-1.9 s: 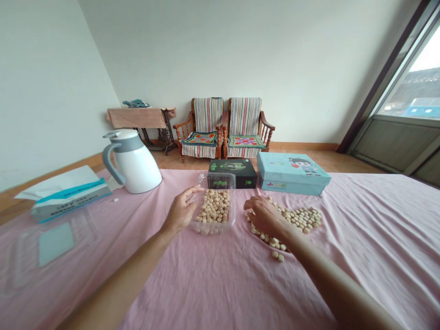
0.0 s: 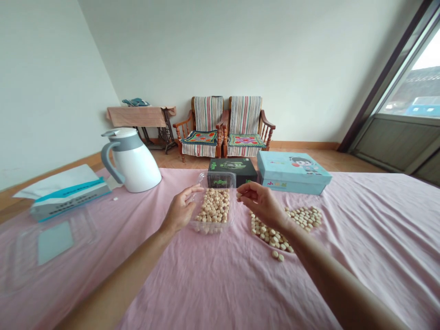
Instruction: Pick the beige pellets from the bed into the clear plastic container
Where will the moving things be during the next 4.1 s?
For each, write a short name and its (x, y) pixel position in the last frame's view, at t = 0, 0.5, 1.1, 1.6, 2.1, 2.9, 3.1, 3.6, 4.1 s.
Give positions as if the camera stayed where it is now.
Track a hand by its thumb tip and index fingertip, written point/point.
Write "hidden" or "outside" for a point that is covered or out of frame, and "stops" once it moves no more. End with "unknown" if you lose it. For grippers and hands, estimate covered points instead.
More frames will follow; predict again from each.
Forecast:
right hand: (244, 198)/(239, 194) (254, 210)/(253, 214) (244, 194)/(239, 188) (255, 207)/(251, 209) (242, 195)/(237, 191) (250, 204)/(247, 202) (242, 200)/(238, 194) (257, 214)/(251, 217) (259, 212)/(251, 211)

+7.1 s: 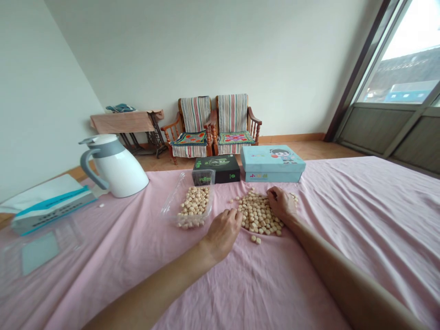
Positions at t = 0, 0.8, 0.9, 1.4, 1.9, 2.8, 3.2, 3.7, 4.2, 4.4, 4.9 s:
left hand: (234, 222)/(240, 224) (213, 193)/(218, 191) (218, 194)/(222, 193) (258, 243)/(256, 242) (217, 195)/(222, 189) (218, 195)/(225, 192) (236, 218)/(246, 217) (234, 220)/(241, 219) (224, 199)/(228, 198) (212, 189)/(215, 184) (238, 215)/(244, 211)

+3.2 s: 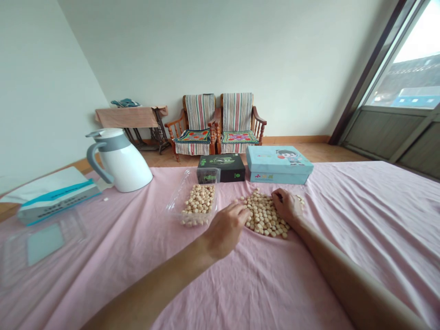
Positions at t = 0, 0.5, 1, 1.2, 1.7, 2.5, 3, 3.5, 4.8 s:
left hand: (242, 218)/(252, 217) (239, 219)/(246, 219) (231, 198)/(235, 198) (219, 187)/(222, 182) (243, 214)/(249, 211) (239, 207)/(244, 207) (243, 221)/(247, 222) (240, 225)/(246, 225) (240, 207)/(245, 208)

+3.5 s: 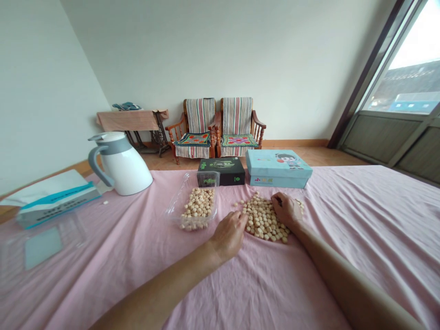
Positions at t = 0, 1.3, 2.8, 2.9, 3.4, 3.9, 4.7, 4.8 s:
left hand: (240, 229)/(246, 229) (240, 212)/(245, 213) (224, 192)/(226, 192) (238, 206)/(242, 207) (248, 223)/(255, 221) (251, 220)/(256, 220) (240, 211)/(246, 210) (238, 208)/(243, 208)
right hand: (274, 199)/(272, 201) (274, 199)/(272, 201) (265, 201)/(263, 204) stops

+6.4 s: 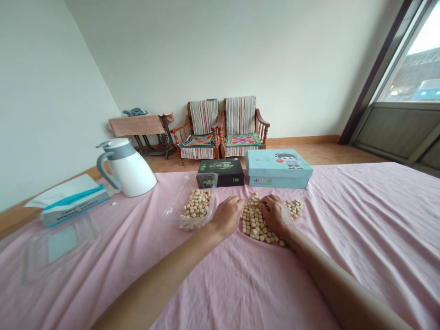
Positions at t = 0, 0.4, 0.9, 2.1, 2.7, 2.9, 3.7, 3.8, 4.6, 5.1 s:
left hand: (240, 208)/(245, 211) (223, 195)/(227, 192) (238, 218)/(244, 220) (241, 224)/(246, 226) (238, 227)/(240, 227) (246, 249)/(246, 250) (240, 230)/(252, 230) (241, 230)/(252, 230) (225, 201)/(230, 197) (245, 232)/(250, 233)

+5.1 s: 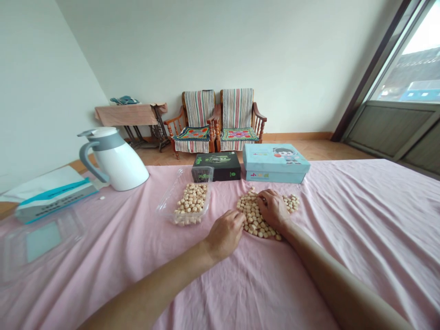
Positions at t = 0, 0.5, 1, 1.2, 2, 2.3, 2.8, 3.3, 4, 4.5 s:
clear plastic container: (189, 197) (189, 197) (189, 197) (189, 197) (189, 197) (189, 197) (189, 197) (183, 195) (204, 194) (204, 194)
left hand: (242, 227)/(247, 228) (217, 191)/(221, 189) (235, 211)/(240, 213) (235, 211)/(241, 212) (238, 208)/(242, 211) (238, 214)/(244, 214) (221, 209)/(228, 207) (206, 204)/(206, 192) (247, 219)/(255, 215) (241, 210)/(245, 211)

